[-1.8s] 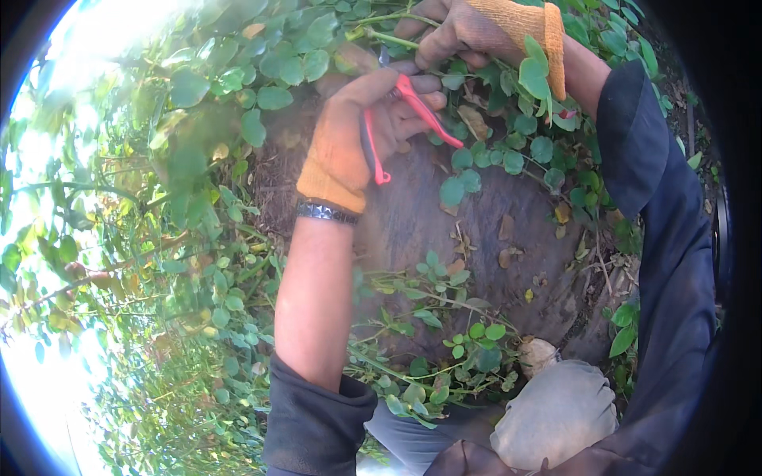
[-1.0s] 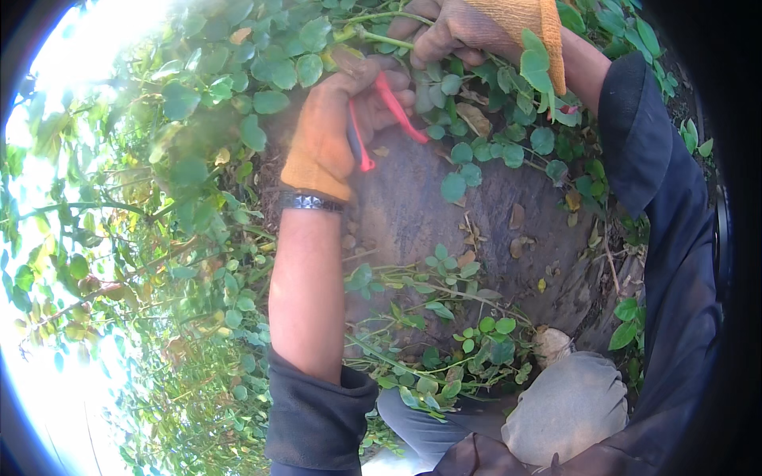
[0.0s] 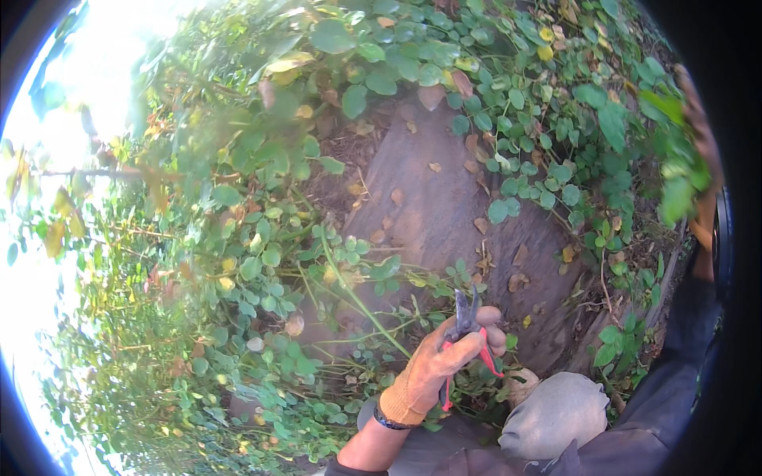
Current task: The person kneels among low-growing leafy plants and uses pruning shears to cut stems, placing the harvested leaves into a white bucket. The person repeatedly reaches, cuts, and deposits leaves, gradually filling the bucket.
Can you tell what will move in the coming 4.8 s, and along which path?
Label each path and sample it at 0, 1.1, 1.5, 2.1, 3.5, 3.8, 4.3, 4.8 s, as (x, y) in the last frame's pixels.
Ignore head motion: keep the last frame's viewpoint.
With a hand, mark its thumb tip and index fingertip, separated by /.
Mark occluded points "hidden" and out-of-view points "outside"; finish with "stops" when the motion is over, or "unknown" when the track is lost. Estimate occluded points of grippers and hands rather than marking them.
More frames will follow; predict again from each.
red-handled pruning shears: (466, 339) (478, 349) (466, 351) (509, 68) (494, 74) (561, 191) (463, 361) (440, 393)
bunch of cut leafy stems: (673, 149) (703, 143) (506, 6) (519, 26) (525, 45) (536, 24) (512, 18) hidden
left hand: (481, 332)/(490, 315) (497, 350)/(507, 326) (486, 343)/(494, 313) (515, 41)/(518, 50) (496, 45)/(504, 54) (583, 189)/(579, 186) (476, 352)/(482, 334) (450, 396)/(466, 356)

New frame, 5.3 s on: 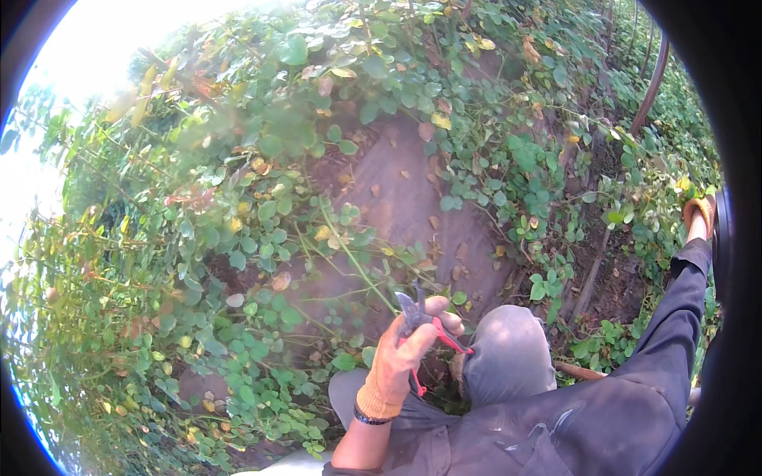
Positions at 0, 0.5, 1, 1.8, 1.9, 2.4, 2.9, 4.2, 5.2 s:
red-handled pruning shears: (421, 331) (411, 321) (466, 202) (510, 154) (513, 151) (507, 144) (510, 104) (493, 129) (438, 325)
bunch of cut leafy stems: (657, 195) (665, 237) (559, 122) (549, 124) (549, 123) (547, 129) (577, 134) (535, 110) (436, 127)
left hand: (430, 327)/(440, 302) (418, 311)/(425, 298) (485, 193)/(480, 187) (521, 139)/(519, 147) (525, 139)/(524, 147) (516, 125)/(517, 134) (517, 84)/(524, 96) (504, 114)/(506, 123) (441, 310)/(457, 305)
right hand: (707, 187)/(702, 195) (703, 208)/(704, 206) (550, 108)/(540, 83) (554, 123)/(536, 99) (553, 122)/(534, 99) (552, 140)/(531, 111) (571, 134)/(565, 110) (540, 112)/(528, 102) unknown

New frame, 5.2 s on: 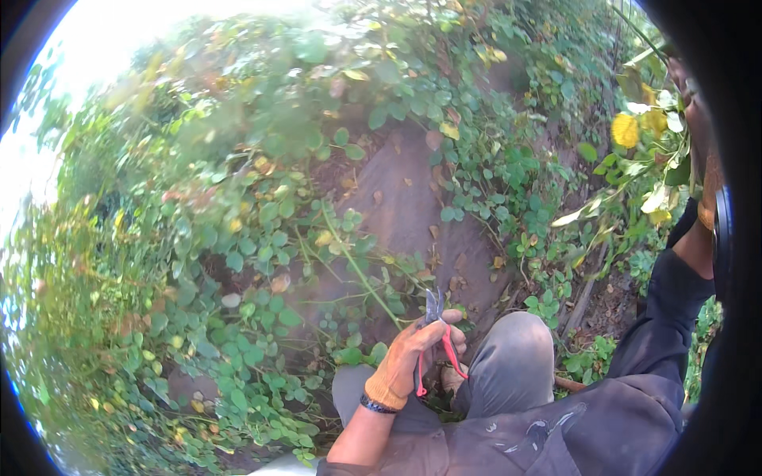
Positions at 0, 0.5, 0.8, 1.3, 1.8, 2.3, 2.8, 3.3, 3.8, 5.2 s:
red-handled pruning shears: (437, 336) (463, 321) (460, 343) (448, 304) (455, 306) (442, 374) (423, 343) (428, 347) (422, 352) (456, 310)
bunch of cut leafy stems: (453, 139) (181, 236) outside outside outside outside hidden hidden hidden hidden
left hand: (441, 322)/(456, 316) (468, 308)/(481, 306) (460, 310)/(472, 311) (431, 318)/(445, 321) (457, 315)/(465, 326) (454, 318)/(461, 315) (430, 329)/(435, 320) (441, 336)/(439, 337) (433, 341)/(436, 340) (464, 327)/(467, 323)

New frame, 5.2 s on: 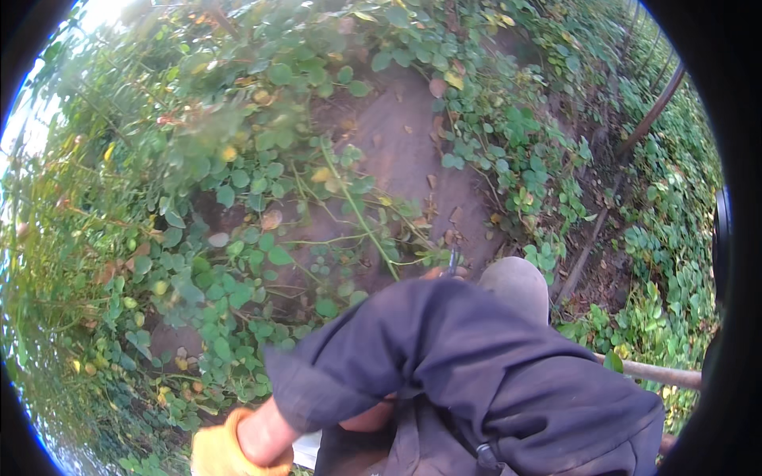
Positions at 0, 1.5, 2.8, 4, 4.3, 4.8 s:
red-handled pruning shears: (452, 262) (436, 282) (435, 288) (436, 290) (435, 293) (461, 262)
left hand: (460, 279)/(463, 278) (452, 275)/(447, 269) (450, 283)/(444, 281) (453, 285)/(447, 283) (449, 289)/(440, 284) (471, 266)/(467, 266)
right hand: (239, 474)/(229, 468) (513, 86)/(508, 78) (500, 89)/(494, 88) (489, 89)/(481, 91) (496, 95)/(485, 95) (510, 123)/(505, 109)

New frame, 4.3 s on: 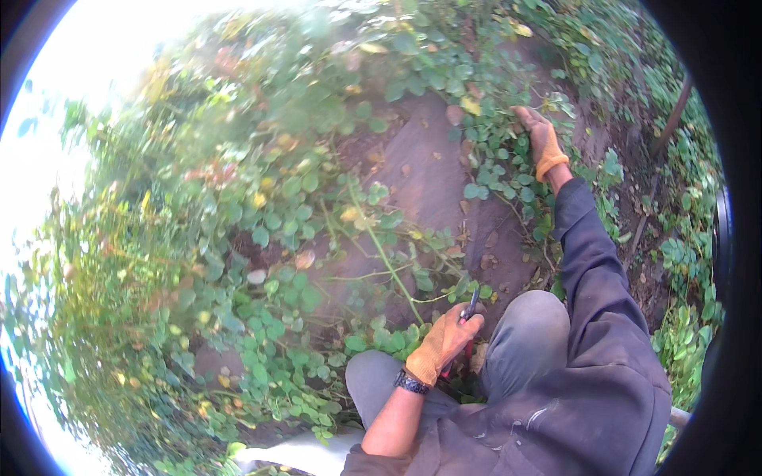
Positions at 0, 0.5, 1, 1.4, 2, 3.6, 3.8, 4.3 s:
red-handled pruning shears: (467, 321) (492, 290) (481, 261) (483, 256) (158, 328) outside (239, 468) (227, 434)
left hand: (479, 318)/(473, 311) (501, 294)/(498, 293) (491, 259)/(493, 258) (490, 256)/(496, 258) (183, 356)/(187, 342) outside/(237, 471) (243, 463)/(236, 453) (241, 433)/(225, 425)
right hand: (521, 109)/(510, 109) (541, 135)/(534, 119) (518, 209)/(510, 184) (524, 216)/(515, 191) (450, 276)/(433, 252) (529, 267)/(522, 268) (527, 310)/(524, 308) (534, 281)/(523, 267)

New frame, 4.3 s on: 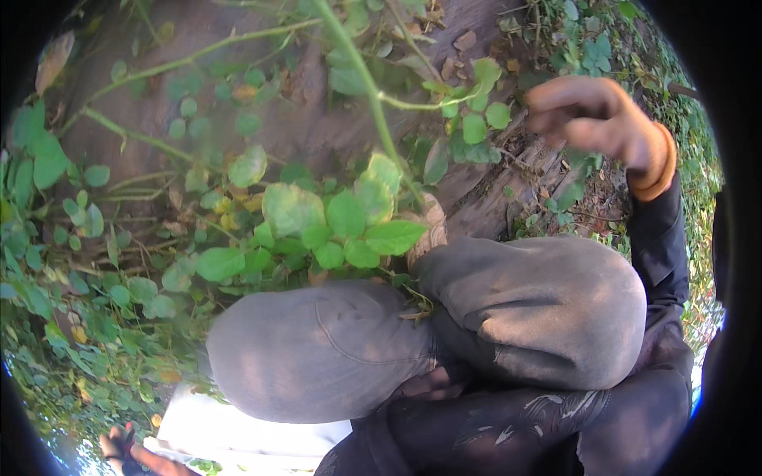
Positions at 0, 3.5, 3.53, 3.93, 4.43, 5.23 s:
red-handled pruning shears: (121, 452) (460, 470) (462, 466) outside outside hidden
white bucket: (244, 446) (271, 422) (271, 424) (268, 451) (270, 463) (270, 466)
left hand: (131, 440)/(111, 436) (454, 473)/(446, 463) (458, 469)/(449, 459) outside outside unknown
right hand: (570, 139)/(537, 106) (246, 412)/(215, 402) (238, 413)/(208, 405) (209, 459)/(195, 437) outside/(239, 475) unknown

